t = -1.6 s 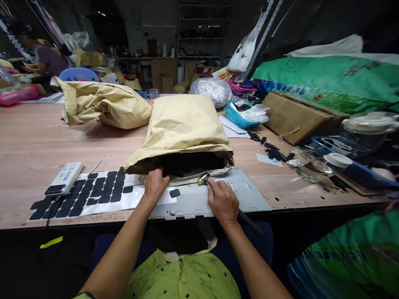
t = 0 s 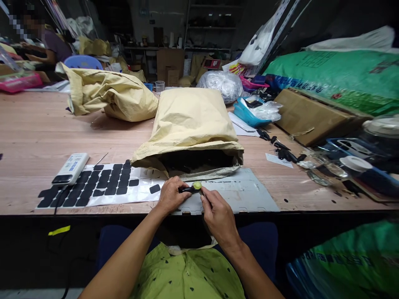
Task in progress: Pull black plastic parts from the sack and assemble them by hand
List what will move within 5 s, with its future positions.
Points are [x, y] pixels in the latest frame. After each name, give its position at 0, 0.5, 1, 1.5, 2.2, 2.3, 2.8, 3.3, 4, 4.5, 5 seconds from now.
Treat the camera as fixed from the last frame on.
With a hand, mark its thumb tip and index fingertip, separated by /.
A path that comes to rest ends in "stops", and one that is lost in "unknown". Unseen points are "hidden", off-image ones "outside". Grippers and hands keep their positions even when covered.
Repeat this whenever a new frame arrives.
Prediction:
small hammer with yellow-green tip and black handle: [199, 189] [211, 169] [211, 169] [211, 169] [211, 169] [212, 169] [212, 170] [199, 188] [206, 187] [213, 170] [213, 171]
black plastic part: [188, 189] [191, 191] [204, 247] hidden hidden hidden hidden hidden hidden hidden hidden
left hand: [189, 193]/[190, 188] [190, 193]/[188, 189] [200, 253]/[200, 248] unknown
right hand: [204, 196]/[199, 185] [218, 174]/[214, 167] [217, 176]/[214, 168] [217, 176]/[214, 168] [217, 176]/[214, 169] [217, 176]/[214, 168] [218, 176]/[214, 167] [203, 197]/[197, 186] [209, 193]/[204, 182] [220, 178]/[216, 169] [220, 178]/[216, 169]

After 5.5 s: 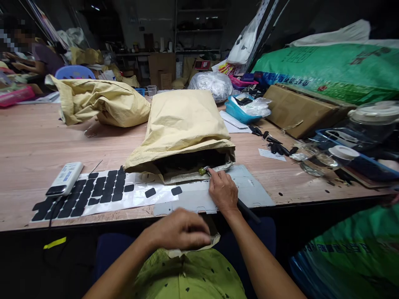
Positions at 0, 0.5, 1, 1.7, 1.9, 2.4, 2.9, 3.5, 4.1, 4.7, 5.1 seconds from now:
small hammer with yellow-green tip and black handle: [206, 170] [206, 171] [207, 171] [205, 171] [208, 175] [194, 191] [195, 191] [204, 174] stops
black plastic part: hidden hidden [162, 174] [186, 193] [186, 192] [183, 192] [184, 192] [186, 193] hidden hidden hidden
left hand: [206, 238]/[207, 235] [152, 174]/[147, 176] [161, 178]/[163, 172] [187, 196]/[187, 191] [187, 195]/[186, 191] [185, 195]/[187, 190] [185, 194]/[188, 189] [185, 195]/[186, 191] [183, 240]/[187, 232] [161, 174]/[166, 168] [158, 173]/[163, 165]
right hand: [213, 178]/[209, 169] [214, 178]/[209, 169] [213, 178]/[209, 169] [214, 178]/[209, 169] [212, 183]/[207, 173] [198, 200]/[193, 189] [199, 201]/[194, 189] [213, 180]/[207, 172] stops

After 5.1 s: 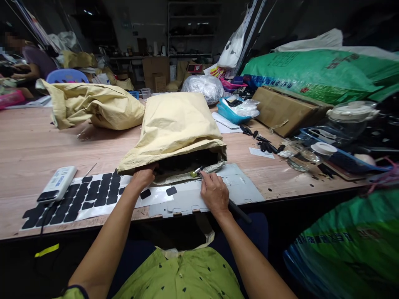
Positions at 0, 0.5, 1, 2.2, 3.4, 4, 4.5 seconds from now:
small hammer with yellow-green tip and black handle: [198, 172] [199, 172] [198, 172] [190, 192] [200, 172] stops
black plastic part: hidden [182, 184] [181, 193] [179, 192] hidden hidden hidden
left hand: [154, 174]/[158, 166] [179, 186]/[181, 182] [183, 196]/[182, 191] [181, 194]/[183, 189] [177, 239]/[181, 228] [176, 182]/[179, 182] unknown
right hand: [205, 180]/[201, 172] [205, 180]/[201, 172] [206, 179]/[201, 171] [194, 199]/[190, 189] [207, 178]/[203, 171] stops

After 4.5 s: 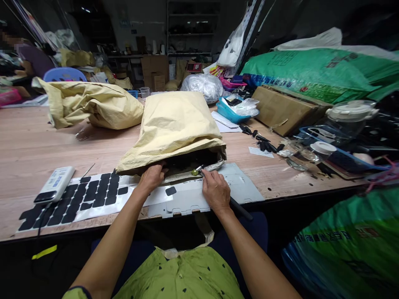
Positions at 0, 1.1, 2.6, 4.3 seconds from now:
small hammer with yellow-green tip and black handle: [199, 170] [189, 185] [201, 169] [201, 169]
black plastic part: hidden [180, 191] [187, 198] hidden
right hand: [206, 177]/[202, 169] [193, 194]/[188, 184] [208, 176]/[203, 168] [208, 176]/[204, 168]

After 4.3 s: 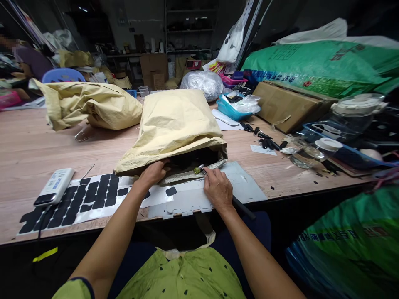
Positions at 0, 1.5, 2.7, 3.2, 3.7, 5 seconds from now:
small hammer with yellow-green tip and black handle: [201, 169] [185, 191] [201, 173] stops
right hand: [208, 176]/[204, 168] [190, 198]/[184, 189] [210, 180]/[204, 173] stops

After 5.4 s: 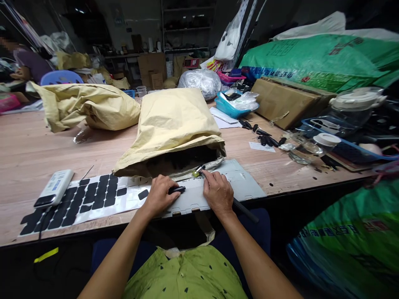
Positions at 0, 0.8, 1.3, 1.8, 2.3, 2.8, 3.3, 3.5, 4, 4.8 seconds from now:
small hammer with yellow-green tip and black handle: [200, 171] [186, 189] [187, 188] [197, 178] stops
black plastic part: [177, 189] [175, 191] [176, 190] [176, 191] [189, 218] hidden hidden hidden hidden hidden
left hand: [178, 192]/[178, 188] [178, 193]/[179, 189] [177, 193]/[180, 188] [177, 193]/[179, 188] [190, 224]/[192, 216] [177, 239]/[181, 229] [191, 159]/[194, 156] [189, 159]/[191, 152] [176, 191]/[179, 186] [177, 196]/[176, 191]
right hand: [208, 179]/[203, 171] [192, 196]/[186, 187] [191, 198]/[185, 187] [203, 185]/[197, 176] [205, 183]/[200, 175] [205, 182]/[200, 175] [204, 182]/[200, 174] [204, 183]/[200, 174] [205, 182]/[200, 174] [201, 185]/[197, 176]

